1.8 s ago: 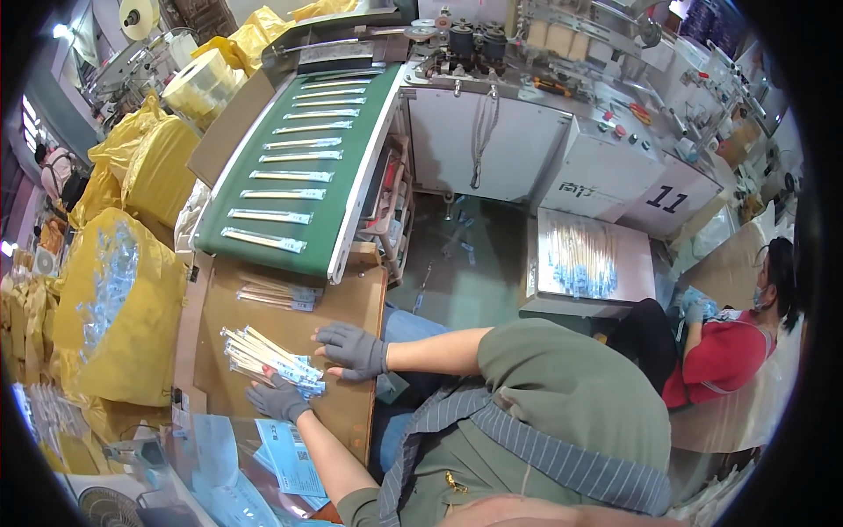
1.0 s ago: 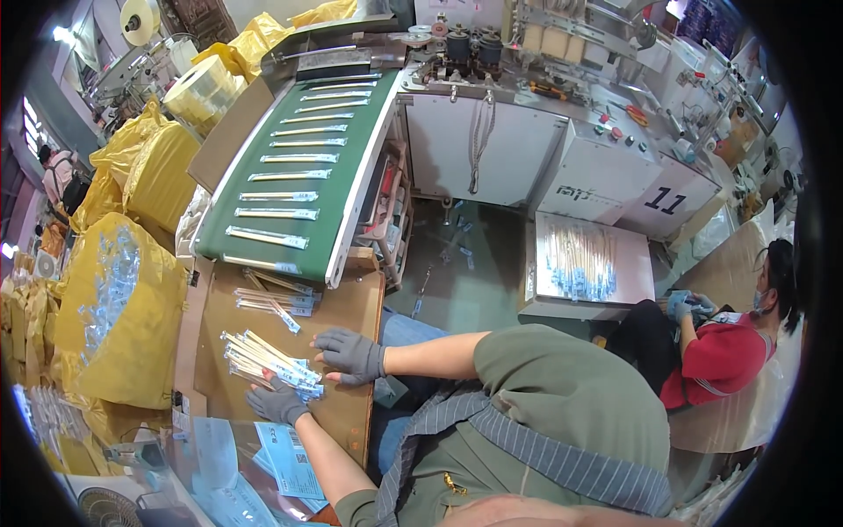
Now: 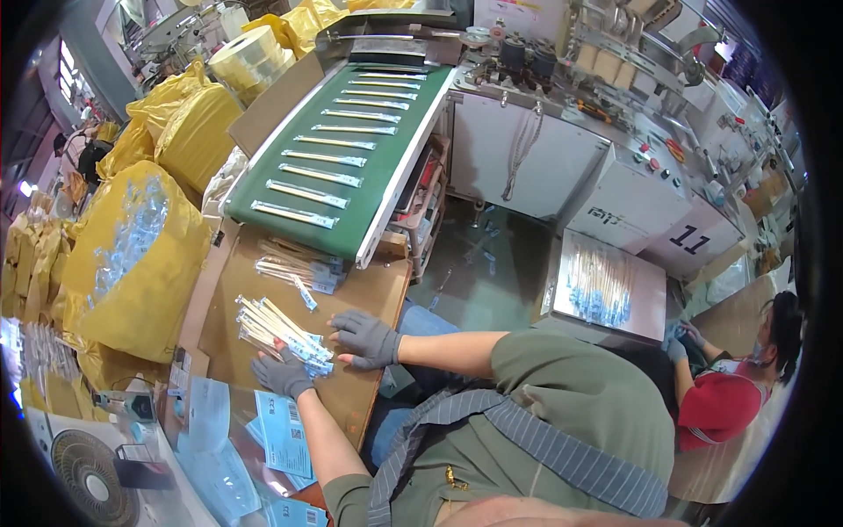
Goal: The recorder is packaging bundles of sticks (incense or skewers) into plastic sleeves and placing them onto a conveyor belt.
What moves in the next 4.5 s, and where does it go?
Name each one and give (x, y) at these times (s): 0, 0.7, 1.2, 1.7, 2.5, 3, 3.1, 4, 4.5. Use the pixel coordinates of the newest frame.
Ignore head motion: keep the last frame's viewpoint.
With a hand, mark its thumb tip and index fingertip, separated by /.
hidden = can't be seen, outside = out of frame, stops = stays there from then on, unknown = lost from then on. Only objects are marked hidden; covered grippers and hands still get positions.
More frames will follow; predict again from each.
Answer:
bundle of wrapped chopsticks: (285, 335) (285, 335) (285, 335) (285, 335) (285, 335) (285, 335) (285, 335) (285, 335) (301, 317)
right hand: (344, 357)/(337, 338) (344, 359)/(336, 338) (344, 357)/(336, 336) (344, 358)/(336, 337) (347, 356)/(338, 337) (347, 354)/(338, 334) (344, 355)/(332, 334) (349, 128)/(352, 112) (271, 274)/(292, 247)

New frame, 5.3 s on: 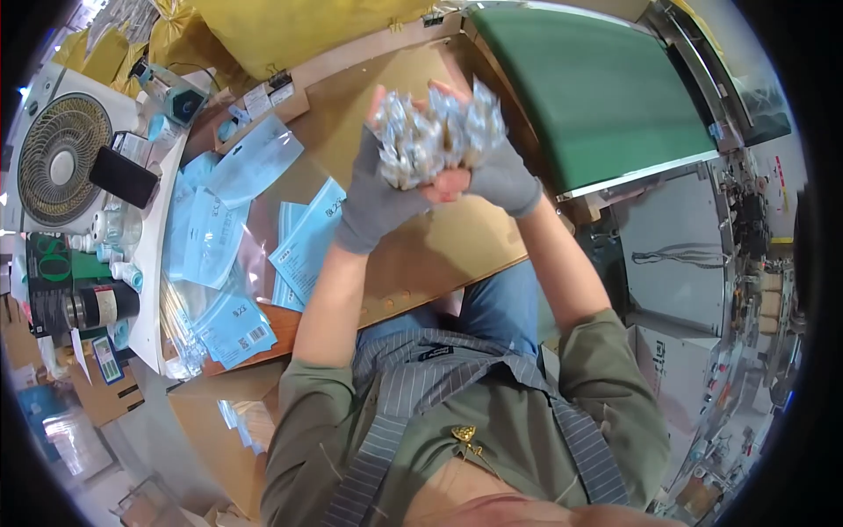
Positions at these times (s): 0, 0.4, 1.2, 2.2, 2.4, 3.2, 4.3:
bundle of wrapped chopsticks: (435, 138) (439, 305) (452, 355) (452, 349) (447, 359) (254, 407) (247, 444)
blue and clear plastic bag: (300, 227) (300, 227) (322, 218) (408, 263) (402, 328) (283, 446) (247, 444)
left hand: (444, 193)/(400, 110) (445, 287)/(457, 234) (337, 241)/(332, 248) (423, 350)/(430, 325) (436, 372)/(443, 349) (257, 451)/(210, 398) (308, 335)/(295, 318)
right hand: (439, 179)/(433, 97) (419, 255)/(412, 184) (430, 291)/(402, 272) (451, 318)/(432, 318) (483, 353)/(486, 335) (268, 465)/(245, 471) (415, 351)/(400, 326)

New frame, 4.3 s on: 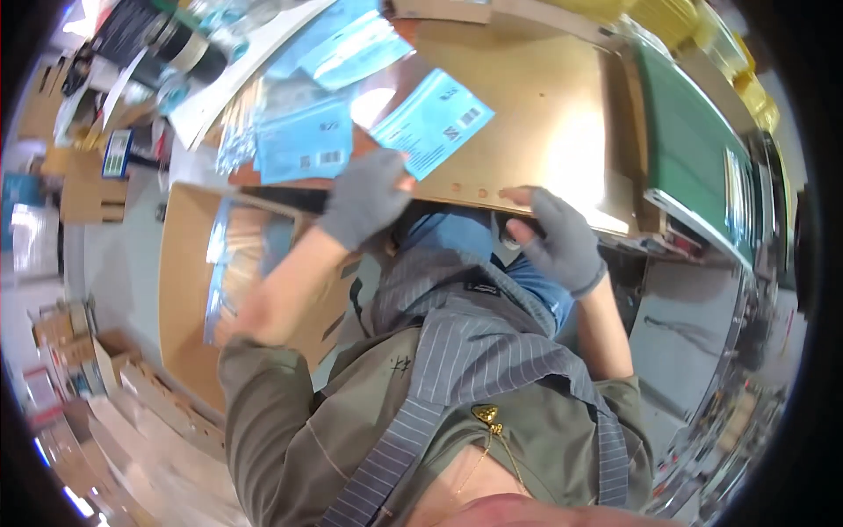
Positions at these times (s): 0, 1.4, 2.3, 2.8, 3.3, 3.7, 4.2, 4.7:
blue and clear plastic bag: (411, 112) (521, 173) (537, 153) (585, 74) (486, 73) (492, 85) stops
bundle of wrapped chopsticks: hidden (609, 128) (609, 128) (609, 128) (609, 128) (570, 112) (576, 117) (576, 117)
left hand: (401, 176)/(398, 154) (490, 166)/(491, 171) (518, 166)/(506, 165) (541, 201)/(536, 188) (451, 119)/(456, 100) (557, 122)/(545, 105) (550, 110)/(533, 88) (555, 106)/(538, 80)
right hand: (522, 226)/(521, 196) (496, 184)/(502, 181) (483, 187)/(488, 178) (496, 132)/(493, 116) (564, 131)/(593, 107) (577, 121)/(586, 120) (554, 188)/(575, 179) (551, 186)/(576, 172)

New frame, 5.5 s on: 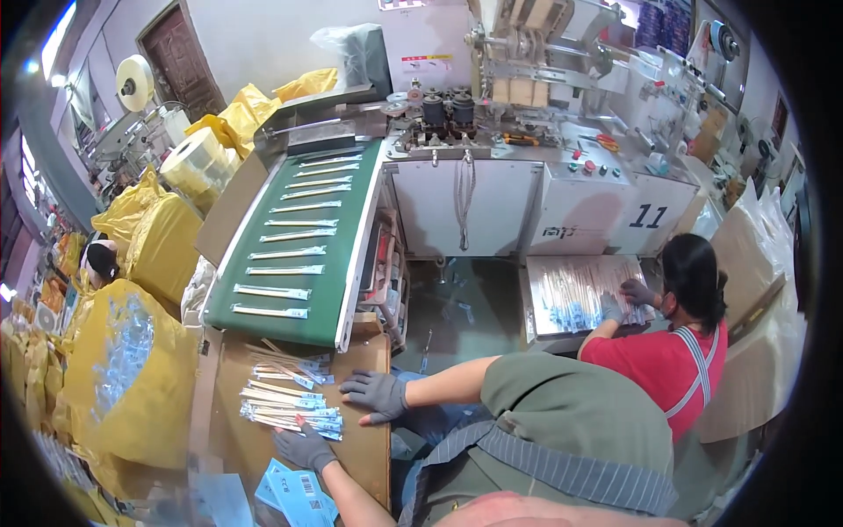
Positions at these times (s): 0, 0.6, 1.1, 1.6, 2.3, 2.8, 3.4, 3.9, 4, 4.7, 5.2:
right hand: (363, 422)/(347, 398) (364, 424)/(346, 400) (364, 424)/(346, 400) (363, 424)/(347, 400) (366, 422)/(348, 397) (366, 422)/(348, 397) (346, 423)/(326, 394) (273, 389)/(270, 373) (265, 384)/(261, 361) (338, 195)/(341, 169) (282, 355)/(268, 348)

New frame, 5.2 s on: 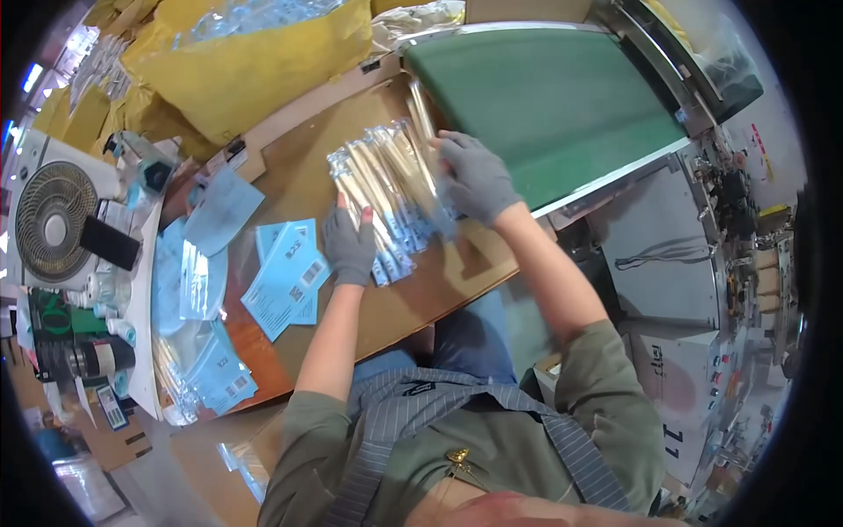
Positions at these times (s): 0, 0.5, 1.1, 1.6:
bundle of wrapped chopsticks: (389, 198) (379, 217) (380, 264) (430, 378)
left hand: (366, 210)/(343, 194) (364, 183)/(367, 182) (398, 292)/(390, 239) (301, 314)/(294, 301)
right hand: (448, 159)/(443, 137) (358, 185)/(359, 187) (348, 302)/(346, 214) (399, 324)/(403, 329)

